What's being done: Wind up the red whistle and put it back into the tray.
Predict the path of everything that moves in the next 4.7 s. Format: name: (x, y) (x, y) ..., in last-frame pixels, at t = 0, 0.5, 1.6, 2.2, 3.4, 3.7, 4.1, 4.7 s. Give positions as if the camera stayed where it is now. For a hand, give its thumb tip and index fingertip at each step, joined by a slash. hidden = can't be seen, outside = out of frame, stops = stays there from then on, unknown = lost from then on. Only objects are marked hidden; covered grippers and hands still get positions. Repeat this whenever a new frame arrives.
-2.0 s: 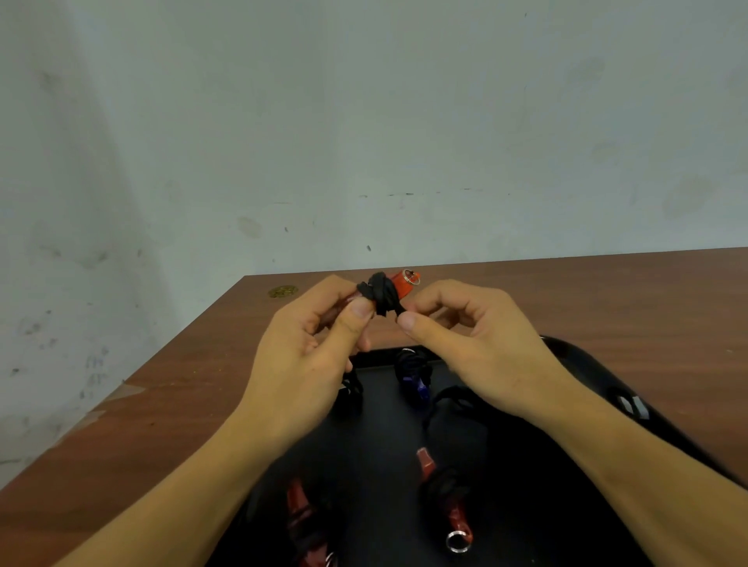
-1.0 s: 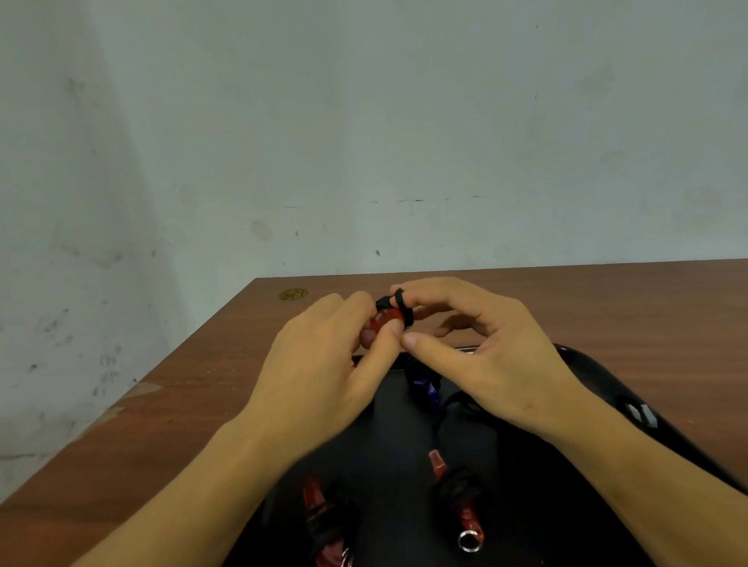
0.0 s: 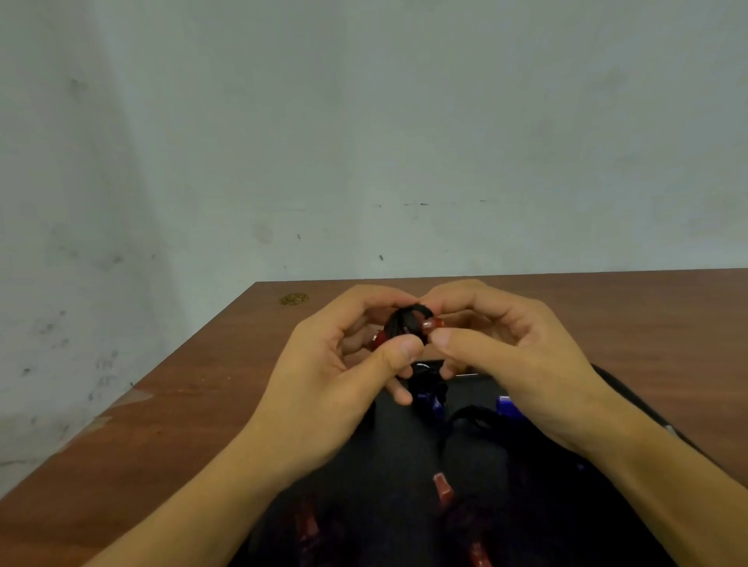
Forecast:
red whistle with black lanyard: (408, 326) (415, 332) (404, 361) (396, 359) (395, 343) (394, 333) (396, 335) (400, 339)
left hand: (411, 342)/(420, 307) (423, 359)/(413, 326) (420, 384)/(409, 347) (417, 377)/(406, 347) (418, 357)/(395, 333) (409, 345)/(388, 336) (404, 337)/(398, 333) (406, 346)/(404, 328)
right hand: (430, 339)/(416, 319) (446, 330)/(425, 318) (440, 366)/(440, 355) (424, 357)/(429, 343) (419, 347)/(414, 335) (419, 348)/(419, 335) (414, 351)/(415, 333) (412, 353)/(415, 342)

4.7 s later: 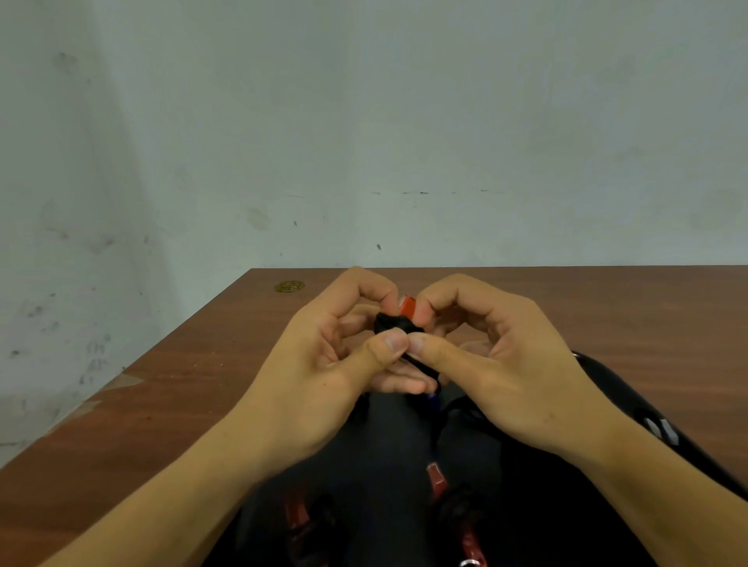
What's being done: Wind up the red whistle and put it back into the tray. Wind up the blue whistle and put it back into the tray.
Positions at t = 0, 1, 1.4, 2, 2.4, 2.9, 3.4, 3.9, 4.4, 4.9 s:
red whistle with black lanyard: (397, 326) (468, 295) (463, 340) (474, 383) (455, 375) stops
blue whistle with black lanyard: (507, 398) (507, 398) (505, 389) (524, 373) (536, 363) (521, 215) (423, 99) (416, 172) (614, 119) (495, 14)
left hand: (403, 335)/(401, 317) (477, 304)/(475, 287) (471, 364)/(482, 335) (447, 380)/(495, 387) (463, 348)/(506, 314) (575, 220)/(567, 221) (478, 74)/(440, 163) (427, 127)/(450, 147) unknown
right hand: (409, 342)/(413, 331) (503, 318)/(488, 305) (493, 405)/(473, 387) (546, 388)/(538, 394) (529, 344)/(515, 327) (558, 138)/(553, 117) (556, 137)/(519, 214) (557, 161)/(539, 251) unknown

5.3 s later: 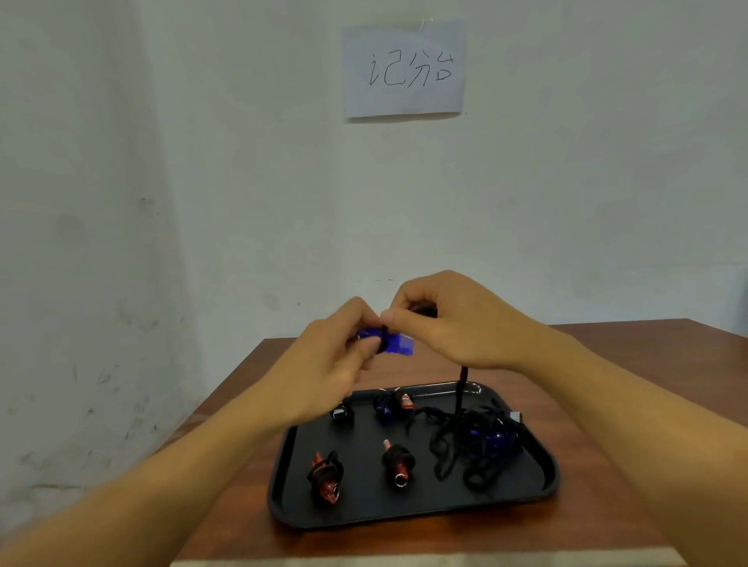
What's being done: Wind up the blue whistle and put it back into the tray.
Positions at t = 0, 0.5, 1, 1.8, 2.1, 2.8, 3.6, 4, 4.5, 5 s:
blue whistle with black lanyard: (386, 340) (395, 332) (373, 335) (384, 368) (389, 369) (378, 348) (358, 351) (374, 372) (391, 379) (381, 361)
left hand: (371, 337)/(381, 339) (385, 338)/(379, 332) (364, 339)/(365, 337) (373, 369)/(378, 364) (378, 370)/(381, 364) (370, 348)/(371, 345) (352, 355)/(352, 350) (370, 375)/(371, 370) (379, 380)/(383, 374) (370, 366)/(372, 359)
right hand: (382, 310)/(390, 334) (383, 313)/(391, 335) (374, 344)/(373, 365) (385, 348)/(388, 356) (391, 347)/(390, 359) (380, 351)/(374, 362) (377, 364)/(371, 370) (380, 359)/(382, 363) (391, 349)/(388, 357) (390, 353)/(392, 365)

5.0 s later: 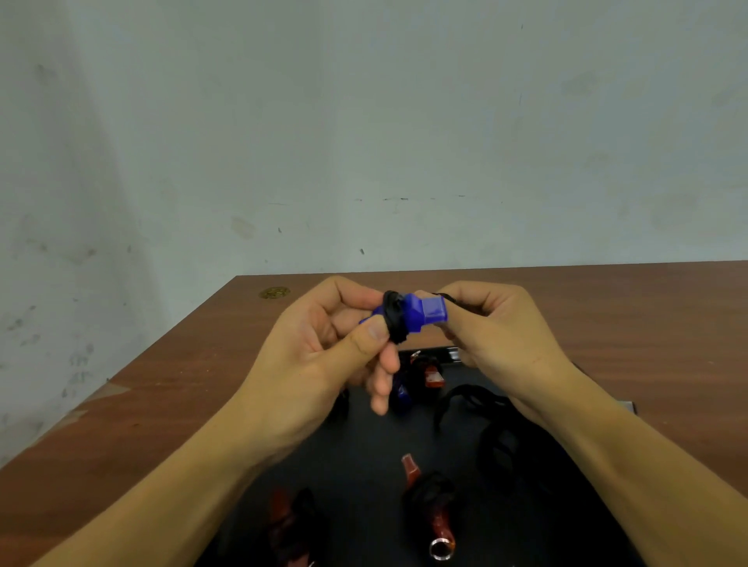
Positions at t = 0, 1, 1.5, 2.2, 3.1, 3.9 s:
blue whistle with black lanyard: (403, 314) (337, 279) (362, 295) (385, 324) (392, 323) (374, 329)
left hand: (385, 326)/(386, 311) (327, 289)/(334, 285) (351, 303)/(350, 295) (374, 335)/(377, 324) (374, 334)/(377, 324) (387, 320)/(395, 320)
right hand: (417, 300)/(421, 321) (379, 337)/(399, 362) (401, 307)/(392, 322) (409, 304)/(394, 308) (412, 297)/(401, 310) (397, 308)/(385, 312)

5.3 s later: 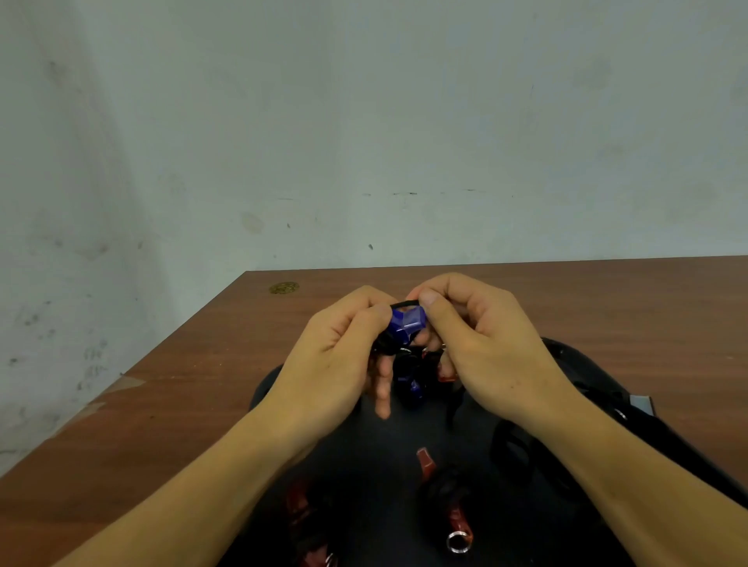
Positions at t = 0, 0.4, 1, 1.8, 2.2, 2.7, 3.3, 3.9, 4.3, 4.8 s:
blue whistle with black lanyard: (400, 325) (389, 315) (377, 306) (398, 315) (400, 309) (411, 317) (399, 313) (397, 319) (400, 318) (406, 332)
left hand: (385, 306)/(410, 333) (387, 294)/(401, 302) (372, 292)/(406, 299) (382, 304)/(415, 296) (391, 305)/(419, 296) (402, 323)/(418, 305) (395, 316)/(417, 291) (400, 314)/(413, 299) (410, 328)/(410, 299) (408, 330)/(400, 324)
right hand: (423, 292)/(403, 305) (421, 280)/(428, 324) (411, 302)/(416, 339) (430, 298)/(412, 271) (437, 285)/(423, 262) (433, 304)/(423, 297) (427, 306)/(418, 293) (427, 306)/(420, 296) (421, 313)/(420, 300) (419, 321)/(421, 311)

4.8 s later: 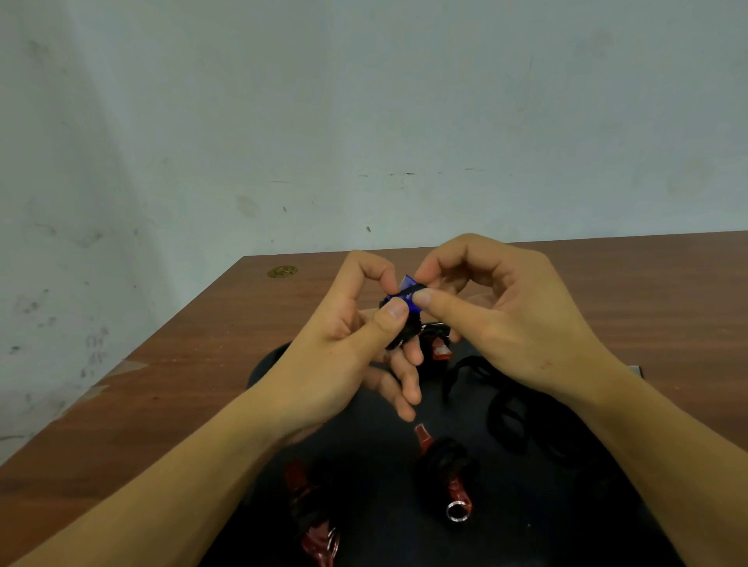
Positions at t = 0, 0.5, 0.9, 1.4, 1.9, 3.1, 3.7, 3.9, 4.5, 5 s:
blue whistle with black lanyard: (403, 309) (398, 297) (397, 297) (413, 279) (481, 293) (510, 437) stops
left hand: (406, 306)/(397, 300) (389, 280)/(383, 281) (384, 277)/(392, 271) (407, 256)/(413, 262) (504, 261)/(482, 279) (452, 464)/(425, 383) (434, 345)/(418, 325) (460, 347)/(440, 327) (533, 339)/(506, 325) (553, 376)/(528, 372)
right hand: (417, 296)/(418, 286) (421, 292)/(417, 283) (414, 293)/(421, 293) (437, 278)/(440, 279) (472, 342)/(469, 255) (497, 377)/(475, 346) (438, 351)/(435, 324) (448, 349)/(448, 325) (576, 372)/(565, 376) (572, 409)/(565, 390)

